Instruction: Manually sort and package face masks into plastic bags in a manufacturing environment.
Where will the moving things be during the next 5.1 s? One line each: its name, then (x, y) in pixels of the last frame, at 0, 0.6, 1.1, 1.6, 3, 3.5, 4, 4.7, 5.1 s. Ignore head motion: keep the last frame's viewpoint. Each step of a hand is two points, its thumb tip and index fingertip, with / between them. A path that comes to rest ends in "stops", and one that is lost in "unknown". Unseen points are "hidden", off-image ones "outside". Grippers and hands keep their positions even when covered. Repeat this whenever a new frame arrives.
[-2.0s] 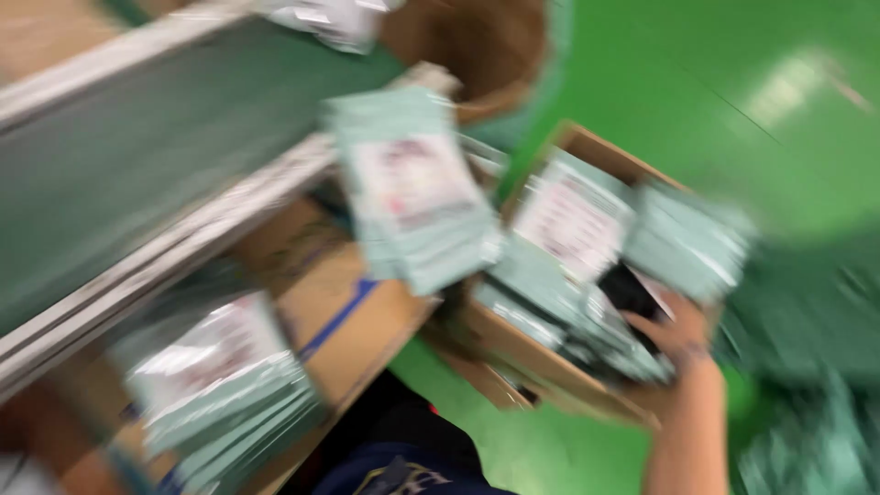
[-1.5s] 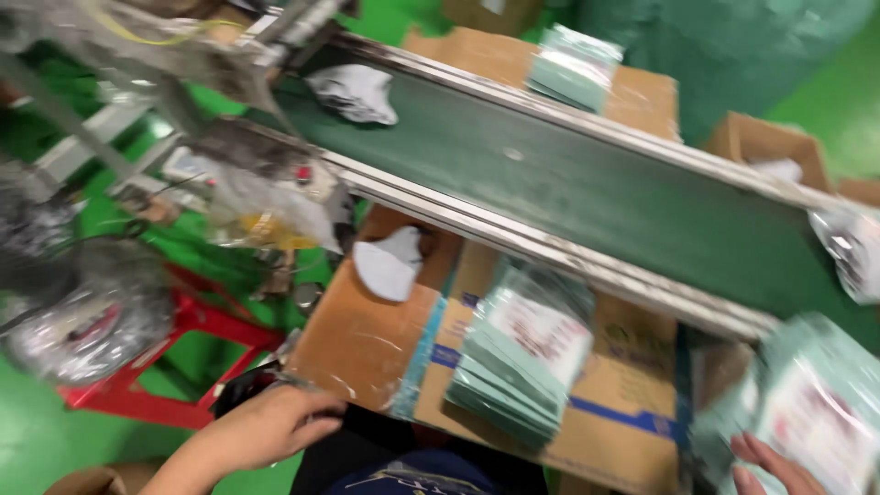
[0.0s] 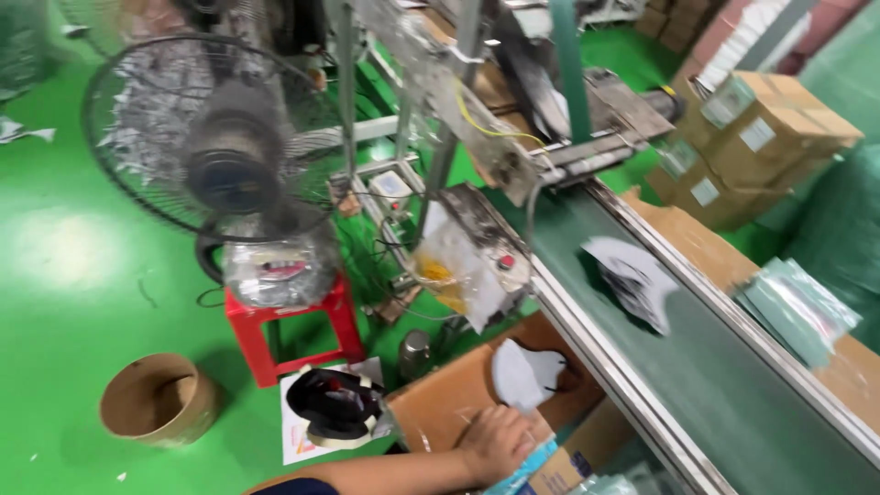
stack of grey face masks: (633, 279) (633, 279) (658, 278) (664, 313) (459, 399) (505, 412) (397, 359) (517, 465) (524, 492)
left hand: (530, 443)/(531, 425) (527, 441)/(528, 429) (620, 312)/(673, 284) (632, 294)/(632, 285) (430, 466)/(459, 410) (451, 426)/(474, 431) (380, 353)/(378, 340) (490, 458)/(480, 466) (470, 415)/(462, 430)

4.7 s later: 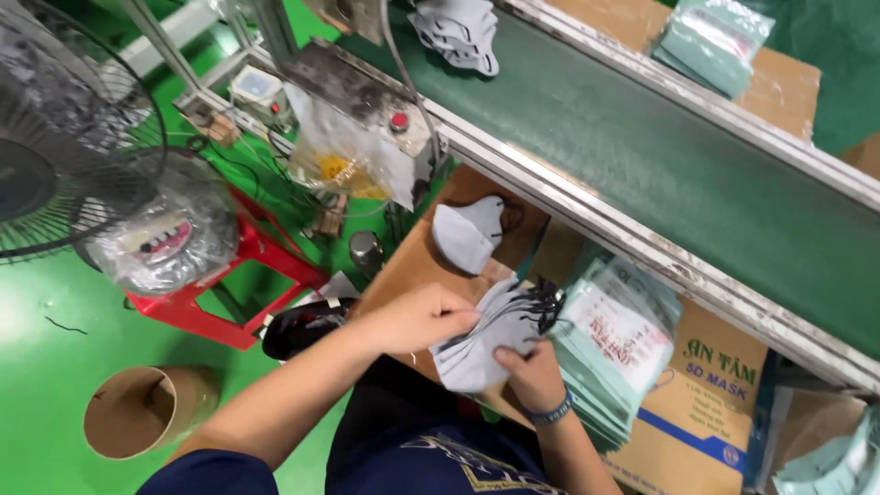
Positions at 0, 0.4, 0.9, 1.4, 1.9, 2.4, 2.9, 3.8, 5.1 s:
stack of grey face masks: (492, 334) (517, 346) (485, 370) (469, 422) (448, 431) (447, 438) (453, 437) (461, 334) (562, 324)
single grey face mask: hidden (447, 300) (460, 306) (457, 306) (444, 314) (429, 323) (436, 328) hidden hidden
left hand: (474, 322)/(469, 331) (440, 294)/(439, 309) (446, 297)/(458, 304) (435, 294)/(447, 281) (405, 271)/(431, 283) (387, 252)/(415, 260) (386, 260)/(417, 258) (432, 355)/(451, 289) (540, 341)/(544, 287)
right hand: (496, 352)/(495, 328) (522, 360)/(519, 333) (487, 391)/(494, 359) (495, 395)/(480, 372) (485, 401)/(464, 382) (488, 420)/(473, 401) (485, 414)/(474, 397) (459, 355)/(472, 312) (557, 310)/(527, 291)

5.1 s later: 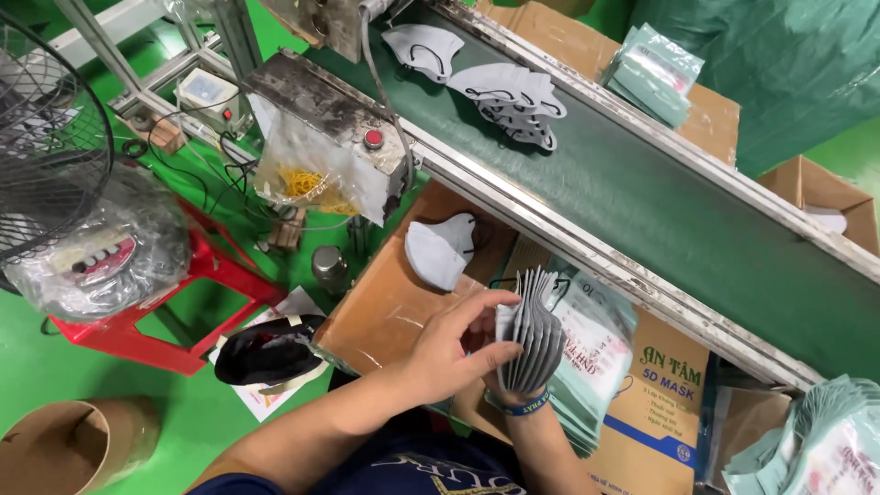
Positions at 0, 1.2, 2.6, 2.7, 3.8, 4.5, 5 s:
stack of grey face masks: (531, 334) (653, 392) (415, 332) (410, 332) (503, 450) (530, 349) (567, 389)
teal plastic mask bag: (588, 344) (588, 344) (588, 344) (588, 344) (574, 340) (645, 373) (548, 388)
left hand: (513, 352)/(515, 299) (450, 262)/(452, 231) (396, 339)/(414, 286) (385, 339)/(407, 293) (494, 436)/(501, 420) (538, 359)/(540, 344) (525, 420)/(547, 398)
right hand: (524, 320)/(494, 302) (623, 367)/(620, 391) (414, 365)/(424, 318) (407, 355)/(414, 311) (560, 397)/(564, 385) (575, 376)/(586, 343) (521, 440)/(526, 410)

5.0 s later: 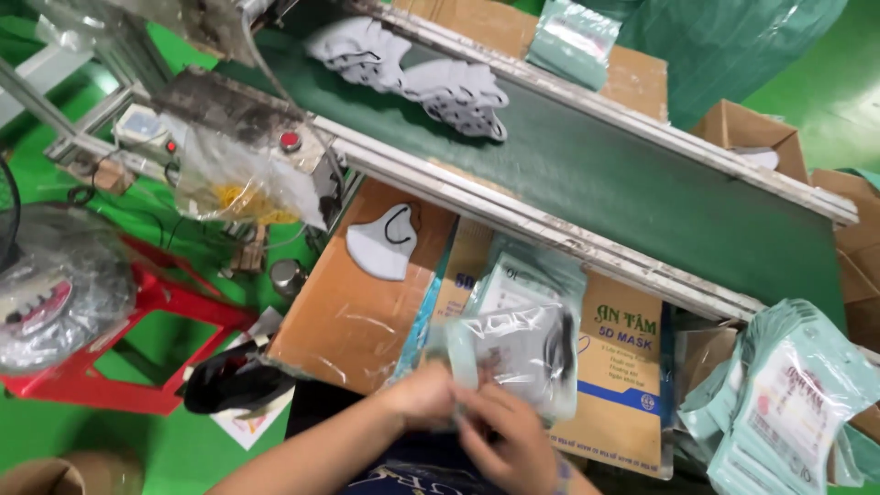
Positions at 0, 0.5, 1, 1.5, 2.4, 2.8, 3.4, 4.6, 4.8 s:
stack of grey face masks: (525, 357) (520, 416) (510, 427) (743, 242) (743, 242) (743, 242) hidden hidden hidden
stack of grey face masks: (458, 96) (458, 96) (458, 96) (534, 132) (486, 249) (378, 307) (419, 312) (382, 331) (403, 324)
teal plastic mask bag: (509, 360) (521, 408) (506, 417) (737, 235) stops
left hand: (486, 394)/(505, 369) (511, 393)/(513, 352) (519, 372)/(508, 359) (530, 168)/(568, 123) (464, 285)/(464, 232) (355, 330)/(365, 288) (345, 345)/(357, 280) (351, 349)/(360, 296) (370, 356)/(372, 287)
right hand: (477, 412)/(475, 381) (538, 388)/(531, 381) (576, 378)/(566, 364) (868, 292)/outside (475, 298)/(490, 268) (384, 351)/(396, 281) (397, 340)/(389, 322) (393, 345)/(388, 324) (398, 349)/(394, 325)

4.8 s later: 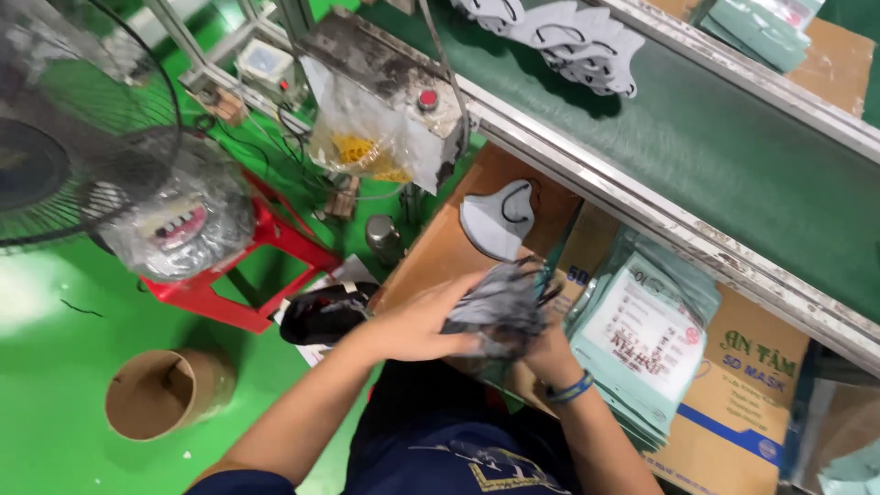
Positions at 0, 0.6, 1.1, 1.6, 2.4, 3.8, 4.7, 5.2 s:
stack of grey face masks: (500, 309) (563, 354) (585, 362) (563, 471) (529, 342) (442, 331) (597, 398) (632, 335)
single grey face mask: hidden (481, 306) (504, 325) (503, 339) hidden hidden hidden hidden
left hand: (467, 338)/(480, 269) (481, 311)/(472, 317) (493, 322)/(495, 327) (467, 300)/(483, 319) (500, 392)/(511, 356) (440, 346)/(455, 318) (585, 395)/(599, 387) (590, 347)/(598, 330)
right hand: (491, 334)/(490, 309) (593, 363)/(567, 330) (563, 410)/(575, 372) (562, 454)/(556, 437) (533, 368)/(537, 337) (604, 393)/(599, 377) (666, 385)/(651, 369) (593, 380)/(617, 336)

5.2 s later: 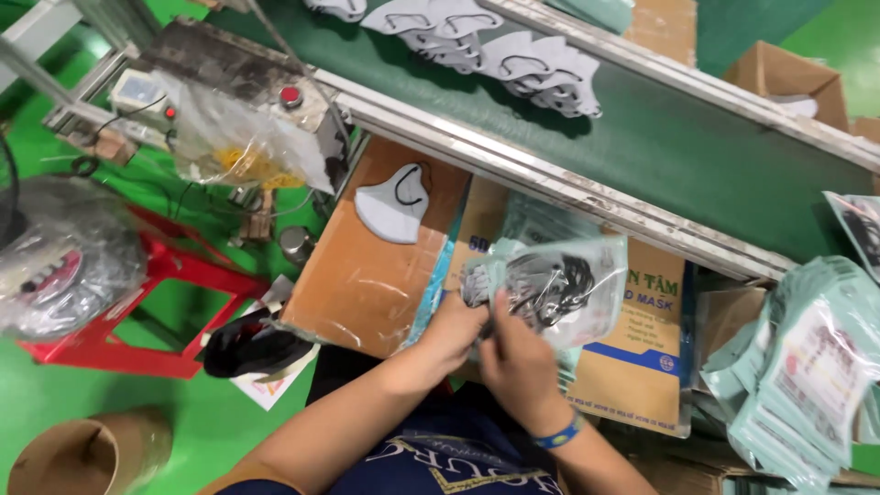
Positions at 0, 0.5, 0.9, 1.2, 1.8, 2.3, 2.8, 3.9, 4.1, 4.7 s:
stack of grey face masks: (536, 289) (533, 394) (525, 391) (553, 384) (746, 243) (714, 193) stops
stack of grey face masks: (543, 73) (543, 73) (543, 73) (543, 73) (543, 73) (540, 76) (491, 239) (393, 307) (397, 318) (424, 360)
teal plastic mask bag: (557, 292) (534, 383) (530, 370) (558, 376) (747, 222) (706, 187) stops
left hand: (497, 307)/(503, 291) (523, 399)/(530, 390) (534, 354)/(538, 308) (539, 368)/(539, 350) (726, 155)/(701, 129) (542, 96)/(550, 85) (465, 260)/(471, 164) (350, 292)/(374, 283) (370, 311)/(377, 305) (363, 308)/(360, 298)
right hand: (499, 335)/(509, 288) (527, 381)/(526, 327) (550, 356)/(542, 335) (572, 369)/(568, 355) outside (627, 275)/(639, 253) (491, 288)/(496, 263) (408, 331)/(405, 309) (426, 347)/(422, 324) (449, 345)/(434, 309)

